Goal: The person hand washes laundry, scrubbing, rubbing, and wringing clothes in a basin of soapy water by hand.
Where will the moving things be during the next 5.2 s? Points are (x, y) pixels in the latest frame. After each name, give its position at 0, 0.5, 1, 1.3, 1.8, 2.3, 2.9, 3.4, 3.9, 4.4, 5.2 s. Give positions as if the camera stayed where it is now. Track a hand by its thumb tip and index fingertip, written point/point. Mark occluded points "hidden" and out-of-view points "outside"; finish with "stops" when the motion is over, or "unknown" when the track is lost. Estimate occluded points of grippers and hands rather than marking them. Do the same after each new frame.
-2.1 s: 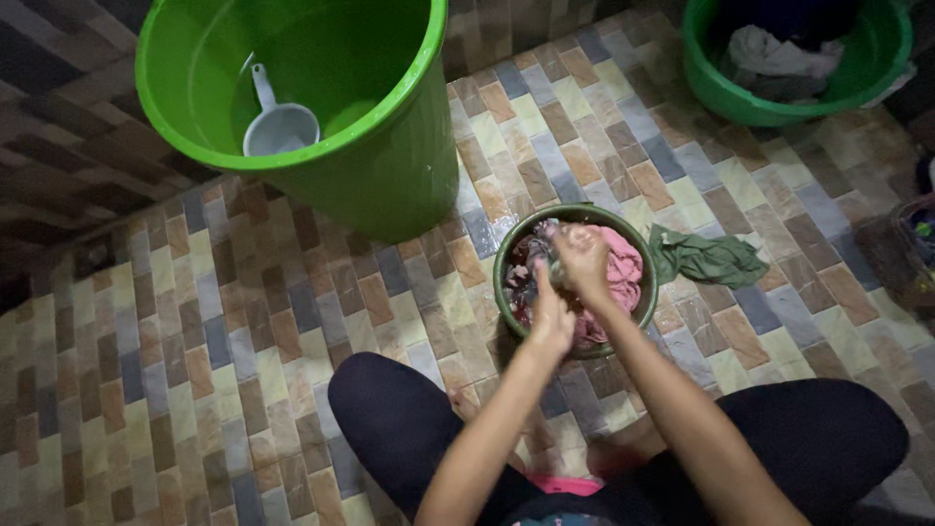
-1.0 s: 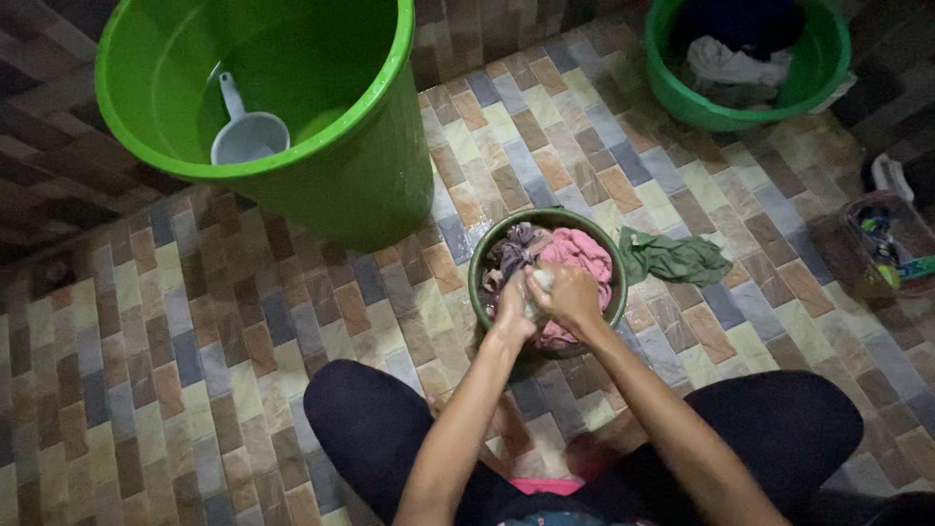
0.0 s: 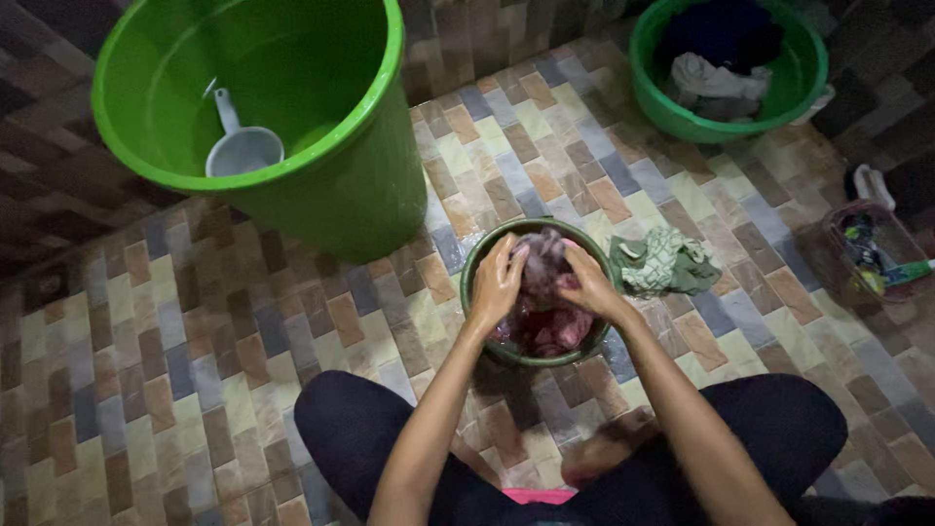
mauve garment: (542, 266) (531, 251) (529, 250) (534, 259) (552, 265) (531, 281) (513, 303) (515, 306) (525, 268) (534, 275) (506, 304)
left hand: (523, 249)/(516, 236) (468, 223)/(462, 213) (456, 220)/(445, 213) (455, 228)/(447, 228) (515, 250)/(515, 223) (475, 280)/(472, 260) (511, 305)/(500, 298) (507, 298)/(502, 301) (447, 262)/(444, 259) (528, 281)/(540, 279) (494, 263)/(515, 265)
right hand: (553, 289)/(556, 243) (585, 234)/(578, 225) (588, 225)/(610, 229) (614, 214)/(597, 199) (586, 215)/(585, 206) (576, 237)/(572, 214) (515, 319)/(508, 288) (523, 305)/(510, 287) (596, 280)/(589, 236) (560, 236)/(567, 244) (493, 338)/(501, 321)

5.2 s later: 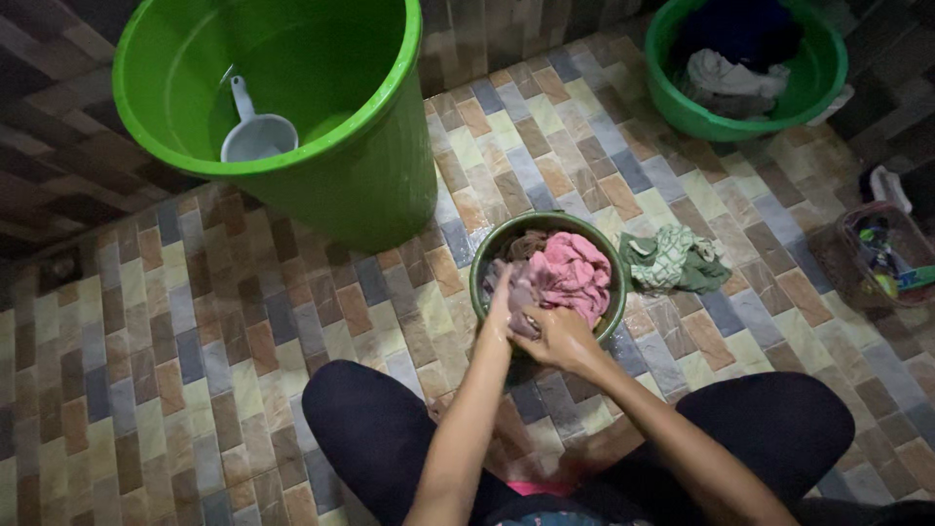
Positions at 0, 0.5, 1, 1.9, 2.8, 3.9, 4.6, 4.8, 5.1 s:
mauve garment: (523, 302) (516, 268) (519, 280) (521, 289) (532, 266) (519, 293) (559, 275) (559, 290) (609, 277)
left hand: (510, 261)/(531, 263) (541, 272)/(544, 293) (505, 259)/(521, 262) (522, 266)/(539, 263) (571, 287)/(550, 295) (502, 253)/(516, 264) (492, 246)/(516, 246) (512, 262)/(513, 273) (596, 308)/(583, 282)
right hand: (511, 336)/(519, 319) (544, 276)/(543, 260) (539, 278)/(540, 273) (534, 276)/(533, 286) (561, 259)/(548, 257) (514, 326)/(514, 316) (616, 248)/(602, 251) (666, 241)/(641, 251) (648, 233)/(627, 243)

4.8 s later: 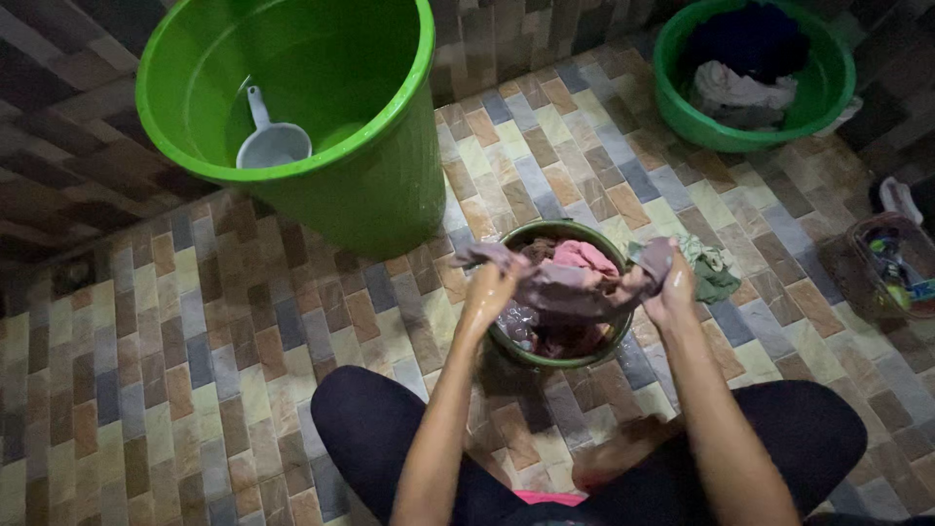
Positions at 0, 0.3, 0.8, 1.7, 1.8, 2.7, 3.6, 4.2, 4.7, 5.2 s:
mauve garment: (567, 288) (617, 275) (561, 270) (542, 310) (542, 311) (553, 280) (535, 290) (541, 293) stops
left hand: (520, 259)/(521, 270) (604, 305)/(591, 280) (551, 285)/(551, 255) (534, 301)/(537, 281) (535, 307)/(536, 289) (507, 263)/(507, 251) (535, 267)/(558, 269) (522, 270)/(539, 265) (603, 308)/(599, 300) (528, 271)/(559, 276)
right hand: (675, 240)/(650, 250) (657, 231)/(636, 242) (567, 289)/(571, 249) (557, 327)/(547, 289) (558, 315)/(547, 288) (592, 299)/(586, 251) (533, 295)/(535, 289) (546, 280)/(566, 298) (552, 253)/(560, 261) (554, 277)/(554, 282)

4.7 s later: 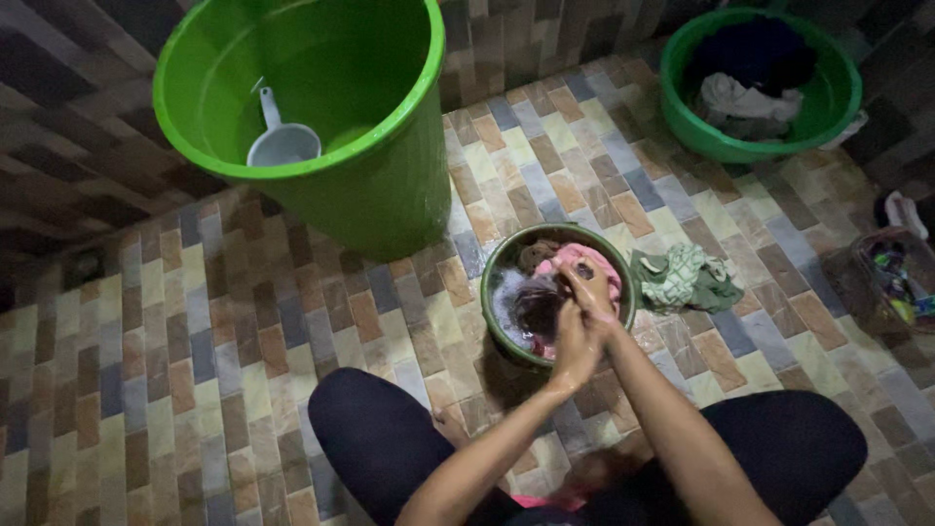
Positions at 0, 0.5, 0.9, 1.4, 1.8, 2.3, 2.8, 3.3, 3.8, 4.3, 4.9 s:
mauve garment: (544, 302) (545, 306) (541, 271) (543, 297) (531, 298) (534, 284) (535, 301) (527, 292) (534, 287) (549, 295) (527, 285)
left hand: (608, 317)/(604, 308) (532, 277)/(564, 283) (585, 305)/(559, 286) (530, 265)/(556, 270) (524, 256)/(534, 267) (512, 255)/(522, 262) (531, 272)/(551, 279) (526, 253)/(535, 262) (510, 244)/(524, 262) (523, 294)/(553, 305) (530, 262)/(539, 261)
right hand: (557, 260)/(565, 268) (559, 284)/(559, 289) (550, 290)/(554, 252) (544, 295)/(542, 301) (523, 338)/(526, 300) (541, 282)/(546, 257) (520, 299)/(531, 317) (521, 314)/(534, 264) (546, 290)/(549, 275) (545, 259)/(549, 276) (538, 302)/(544, 284)

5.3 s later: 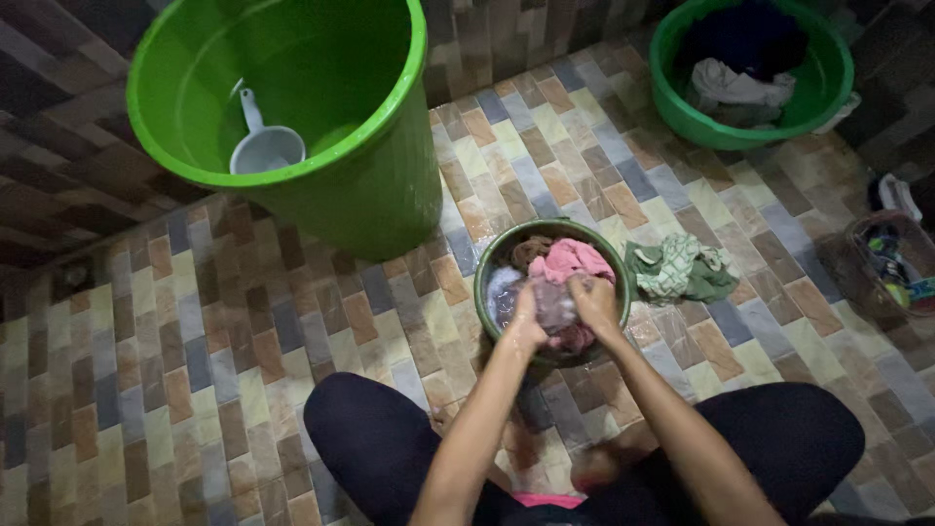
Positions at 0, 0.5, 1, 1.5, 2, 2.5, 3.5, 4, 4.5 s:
mauve garment: (554, 304) (579, 308) (574, 281) (566, 288) (531, 304) (535, 306) (551, 305) (537, 297) (535, 286)
left hand: (532, 272)/(553, 283) (572, 302)/(554, 280) (538, 279)/(503, 264) (553, 287)/(547, 267) (535, 311)/(540, 292) (532, 310)/(533, 299) (527, 275)/(559, 285) (528, 265)/(545, 273) (524, 259)/(531, 266)
right hand: (570, 279)/(570, 285) (599, 277)/(583, 290) (644, 254)/(641, 233) (578, 257)/(569, 242) (551, 316)/(546, 295) (551, 319)/(543, 301) (535, 309)/(545, 313) (540, 305)/(543, 290) (555, 283)/(553, 260)

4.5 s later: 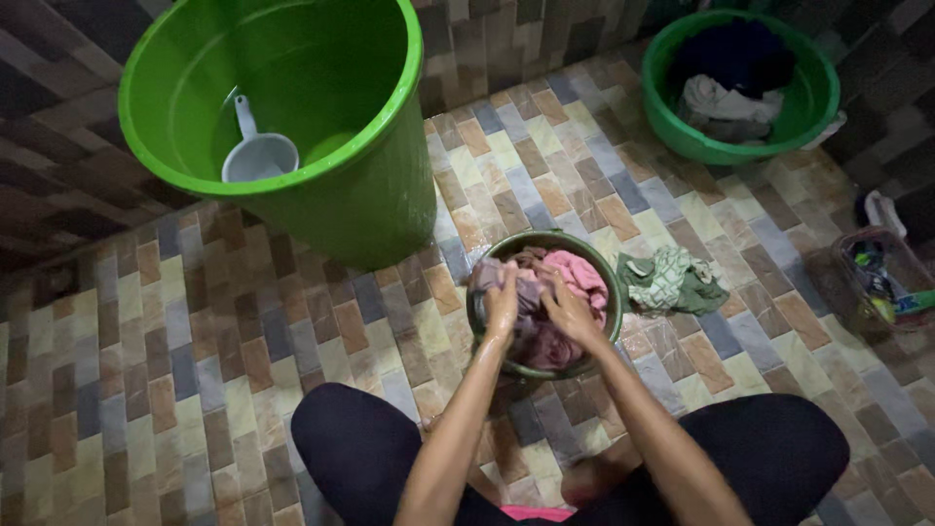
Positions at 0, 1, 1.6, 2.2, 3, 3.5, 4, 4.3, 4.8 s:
mauve garment: (520, 292) (529, 291) (517, 285) (517, 284) (542, 298) (706, 241) (700, 295) stops
left hand: (509, 265)/(517, 272) (529, 264)/(547, 272) (529, 276)/(532, 294) (520, 268)/(535, 266) (534, 276)/(550, 281) (525, 268)/(523, 244) (532, 236)/(538, 225) (516, 235)/(512, 208) (520, 308)/(517, 281)
right hand: (540, 290)/(538, 267) (523, 305)/(541, 277) (537, 299)/(535, 289) (505, 324)/(521, 324) (541, 294)/(550, 294) (665, 252)/(694, 226) (566, 300)/(563, 261) (593, 261)/(579, 257) (554, 327)/(559, 275)

